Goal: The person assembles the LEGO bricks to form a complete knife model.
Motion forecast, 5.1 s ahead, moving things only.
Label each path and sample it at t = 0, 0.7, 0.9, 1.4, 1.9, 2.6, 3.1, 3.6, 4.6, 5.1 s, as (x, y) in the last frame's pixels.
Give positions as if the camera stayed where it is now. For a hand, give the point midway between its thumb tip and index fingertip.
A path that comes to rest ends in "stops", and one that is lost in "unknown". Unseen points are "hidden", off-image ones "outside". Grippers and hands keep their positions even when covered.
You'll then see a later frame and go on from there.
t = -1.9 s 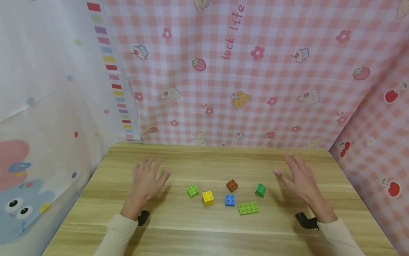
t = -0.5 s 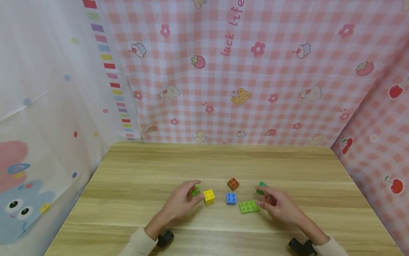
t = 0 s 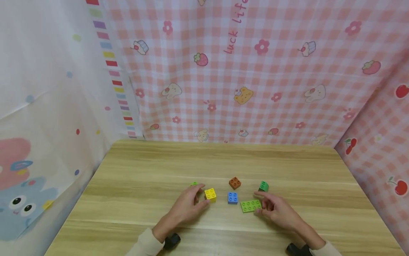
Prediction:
long lime green plate: (251, 206) (251, 206) (251, 205) (250, 204) (243, 192) (227, 186) (217, 190) (212, 194) (211, 196) (211, 197)
left hand: (206, 190) (212, 193) (212, 193) (211, 196) stops
right hand: (251, 199) (249, 201) (249, 202) (248, 201) (241, 191) (225, 185) (216, 189) (212, 192) stops

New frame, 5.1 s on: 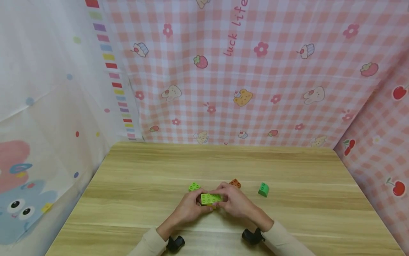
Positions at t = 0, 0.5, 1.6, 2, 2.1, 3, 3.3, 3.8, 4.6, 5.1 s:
yellow square brick: (212, 205) hidden hidden (214, 207) (214, 207) (213, 215) stops
long lime green plate: (212, 199) (211, 199) (211, 199) (211, 200) (211, 200) (211, 209) stops
blue square brick: (233, 200) (233, 200) (233, 200) (233, 200) (233, 200) (233, 200) (234, 200) (234, 200) (229, 196) (223, 196)
left hand: (211, 200) (211, 200) (212, 200) (212, 201) (211, 201) (211, 209) stops
right hand: (210, 196) (210, 196) (210, 196) (216, 192) (218, 190) (231, 195) (230, 195) (229, 196) (224, 193) (218, 193)

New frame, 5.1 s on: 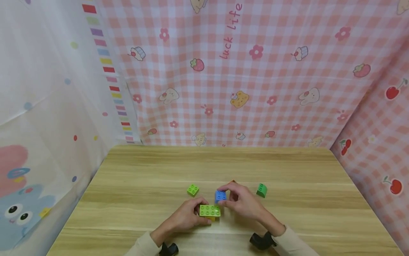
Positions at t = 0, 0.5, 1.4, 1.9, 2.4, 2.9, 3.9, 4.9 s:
blue square brick: (220, 197) (212, 205) (210, 207) stops
right hand: (217, 194) (209, 202) (206, 205) (206, 205) (206, 206) (206, 206) (206, 207) (209, 190)

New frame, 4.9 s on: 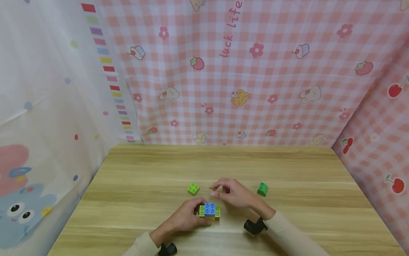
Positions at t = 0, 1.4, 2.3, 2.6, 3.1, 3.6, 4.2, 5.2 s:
small lime green square brick: (194, 189) (194, 189) (197, 185) (198, 184) (203, 179) (212, 175) (216, 185) (209, 205)
right hand: (210, 189) (194, 185) (197, 183) (198, 183) (203, 178) (210, 174) (215, 184) (208, 204)

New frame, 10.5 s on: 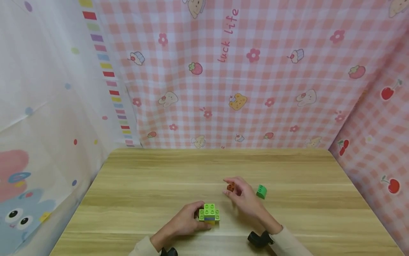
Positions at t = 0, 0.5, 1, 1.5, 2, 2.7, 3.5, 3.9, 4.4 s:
brown square brick: (232, 188) (232, 188) (233, 187) (233, 186) (233, 186) (228, 186) (213, 199) (212, 204) (211, 206)
right hand: (222, 183) (228, 181) (228, 183) (229, 183) (229, 183) (225, 183) (209, 197) (208, 201) (207, 203)

